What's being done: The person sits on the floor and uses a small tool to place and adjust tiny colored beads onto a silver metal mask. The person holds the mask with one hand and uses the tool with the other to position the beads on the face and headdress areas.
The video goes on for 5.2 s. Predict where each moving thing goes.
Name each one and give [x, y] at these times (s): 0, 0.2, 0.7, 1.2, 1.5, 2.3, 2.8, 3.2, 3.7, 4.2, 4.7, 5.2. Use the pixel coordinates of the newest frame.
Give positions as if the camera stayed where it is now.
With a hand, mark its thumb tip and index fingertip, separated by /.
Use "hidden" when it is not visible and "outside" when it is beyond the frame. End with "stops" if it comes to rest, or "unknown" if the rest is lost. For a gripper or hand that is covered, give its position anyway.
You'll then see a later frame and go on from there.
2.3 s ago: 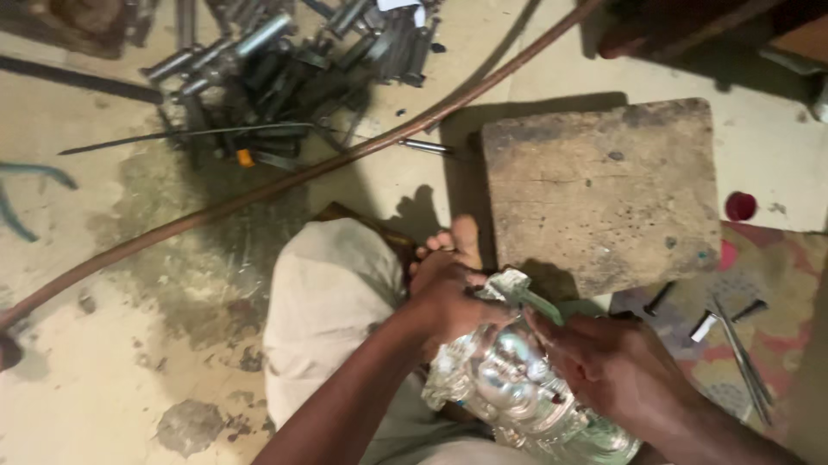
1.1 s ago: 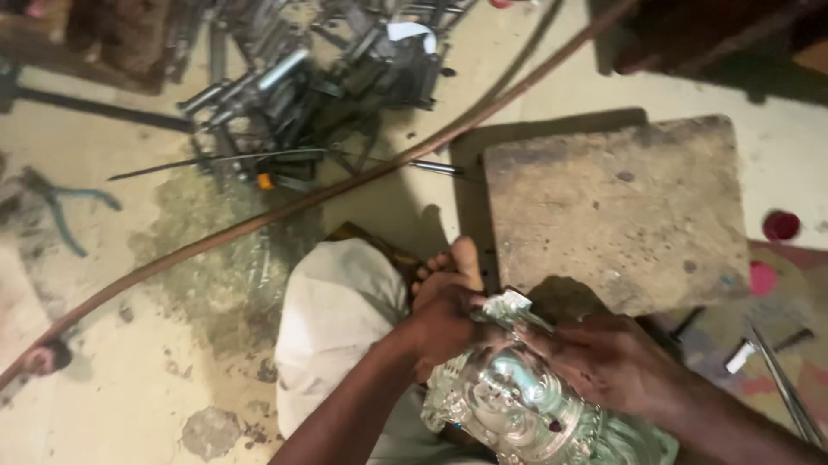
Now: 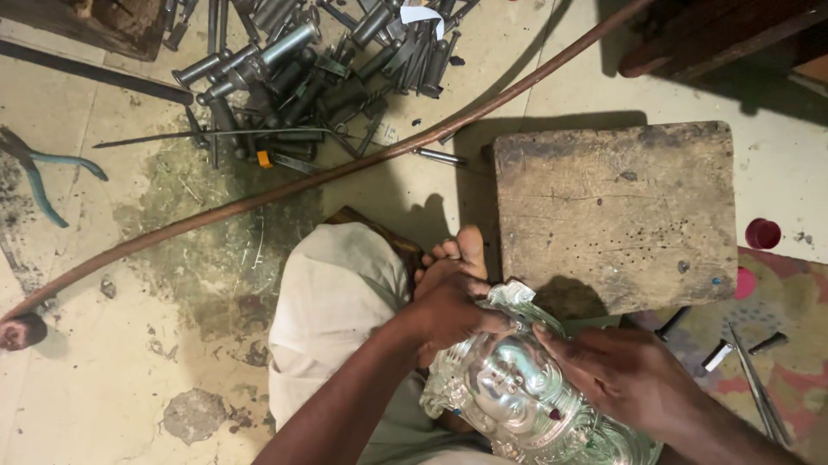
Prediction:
silver deity face mask: [533, 394] [532, 394] [526, 396] [542, 386] [536, 385] [534, 395] [532, 397] [538, 399] [558, 429] [632, 416] [688, 317] [726, 324]
thin metal hand tool: [530, 325] [532, 328] hidden hidden hidden [536, 333] [641, 374] [726, 407] outside outside outside outside
left hand: [507, 322]/[506, 317] [505, 325]/[502, 322] [507, 330]/[499, 316] [517, 319]/[498, 291] [509, 324]/[490, 299] [515, 327]/[505, 317] [500, 330]/[501, 323] [508, 333]/[508, 322] [517, 348]/[501, 313] [509, 376]/[500, 326] [544, 303]/[584, 311] [593, 319]/[596, 287]
right hand: [569, 364]/[547, 334] [564, 362]/[538, 323] [573, 382]/[532, 332] [595, 388]/[556, 333] [591, 393]/[555, 339] [588, 381]/[553, 335] [567, 362]/[541, 326] [567, 359]/[534, 325] outside/[821, 444] outside/[749, 458] outside outside

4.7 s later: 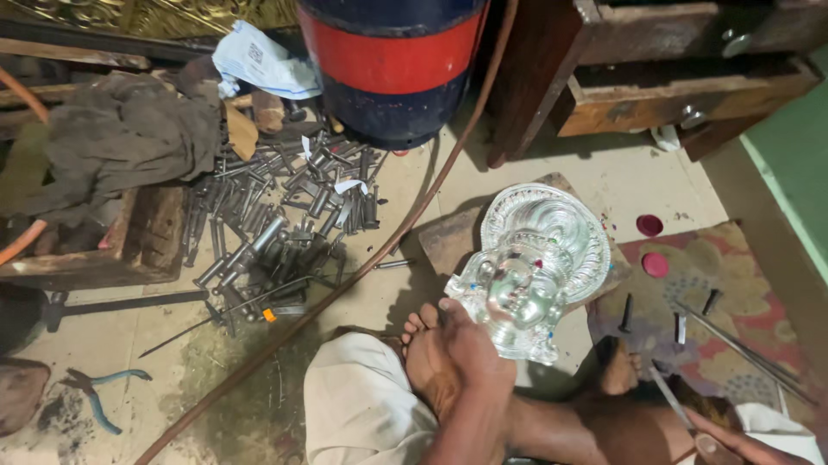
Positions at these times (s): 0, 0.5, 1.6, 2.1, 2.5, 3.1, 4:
silver deity face mask: [530, 269] [552, 262] [534, 261] [530, 263] [529, 264] [526, 262] [514, 258]
thin metal hand tool: [675, 404] [632, 378] [524, 312] [514, 316] [512, 314] [551, 306] [517, 315]
left hand: [445, 301]/[478, 297] [476, 296]/[479, 279] [499, 312]/[506, 301] [503, 316]/[502, 307] [502, 314]/[502, 304] [491, 317]/[496, 309] [484, 323]/[469, 294]
right hand: [688, 434]/[678, 405] [657, 414]/[646, 389] [534, 330]/[524, 307] [534, 333]/[524, 313] [529, 335]/[514, 315] [568, 337]/[562, 317] [530, 340]/[524, 319]

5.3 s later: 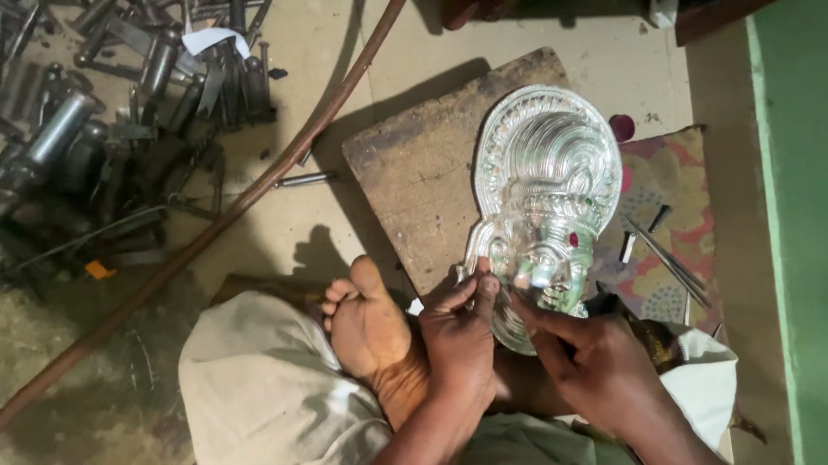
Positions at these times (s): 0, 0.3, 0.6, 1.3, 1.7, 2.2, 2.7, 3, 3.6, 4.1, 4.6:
left hand: [492, 280]/[487, 264] [488, 280]/[487, 268] [484, 274]/[485, 266] [487, 273]/[492, 260] [487, 273]/[490, 260] [487, 271]/[489, 258] [487, 268]/[490, 255] [485, 273]/[490, 260] [483, 270]/[486, 255] stops
right hand: [535, 334]/[516, 293] [533, 332]/[510, 291] [532, 325]/[518, 285] [535, 325]/[524, 290] [530, 327]/[517, 285] [532, 326]/[517, 290] [526, 327]/[516, 289] [520, 334]/[514, 297] [533, 328]/[520, 294] [521, 317]/[511, 283] [517, 328]/[509, 293]

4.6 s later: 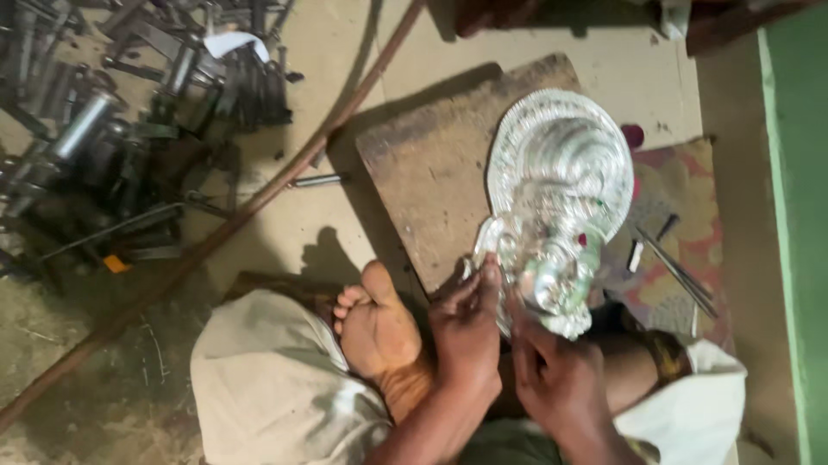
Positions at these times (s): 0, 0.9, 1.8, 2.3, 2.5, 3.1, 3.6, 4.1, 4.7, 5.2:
silver deity face mask: [555, 220] [556, 219] [558, 220] [556, 217] [550, 217] [562, 220] [546, 218] [516, 221] [497, 211] [486, 210]
thin metal hand tool: [512, 296] [511, 286] [522, 300] [521, 298] [525, 288] [683, 323] [559, 272] [542, 281] [496, 240] [492, 237]
left hand: [490, 274]/[492, 261] [494, 275]/[500, 264] [497, 273]/[502, 261] [498, 268]/[504, 259] [493, 273]/[498, 260] [490, 287]/[495, 264] [491, 276]/[489, 253] [449, 249]/[444, 226] [456, 240]/[442, 214] [451, 238]/[443, 218]
right hand: [526, 336]/[519, 300] [524, 325]/[521, 293] [529, 333]/[527, 297] [534, 325]/[527, 290] [567, 347]/[551, 301] [674, 374]/[661, 326] [589, 332]/[582, 292] [578, 321]/[566, 285] [535, 286]/[504, 240] [543, 277]/[503, 236]

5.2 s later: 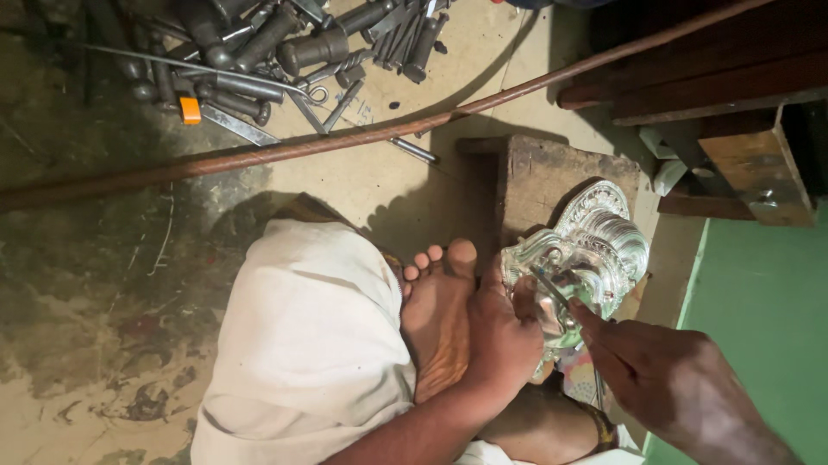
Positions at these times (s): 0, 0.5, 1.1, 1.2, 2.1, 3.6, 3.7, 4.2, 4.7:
left hand: [528, 280]/[527, 260] [522, 280]/[520, 252] [532, 282]/[525, 253] [529, 280]/[526, 252] [528, 276]/[529, 248] [528, 286]/[527, 265] [529, 285]/[529, 263] [531, 292]/[534, 266] [530, 297]/[526, 270]
right hand: [593, 347]/[573, 299] [591, 354]/[557, 295] [597, 341]/[564, 296] [595, 338]/[562, 299] [600, 328]/[571, 285] [600, 342]/[577, 291] [601, 342]/[571, 293] [606, 350]/[566, 299] [607, 337]/[567, 295]

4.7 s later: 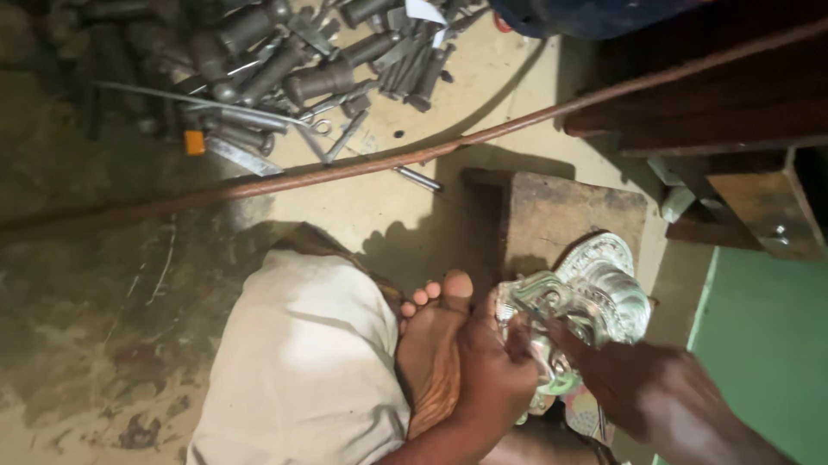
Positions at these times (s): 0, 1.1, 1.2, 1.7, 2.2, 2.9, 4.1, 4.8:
silver deity face mask: [577, 313] [572, 314] [572, 320] [574, 321] [576, 319] [574, 317] [618, 335] [601, 381]
thin metal hand tool: [542, 319] [552, 323] [543, 326] [550, 336] [549, 333] [556, 325] [559, 423] outside
left hand: [524, 329]/[520, 301] [526, 327]/[522, 301] [532, 336]/[523, 302] [538, 335]/[527, 302] [525, 332]/[522, 304] [524, 328]/[523, 302] [528, 328]/[523, 300] [554, 447]/[550, 419]
right hand: [599, 370]/[561, 327] [600, 373]/[571, 335] [598, 369]/[566, 339] [596, 377]/[560, 337] [593, 374]/[564, 334] [584, 352]/[561, 318] [541, 440]/[533, 423] outside

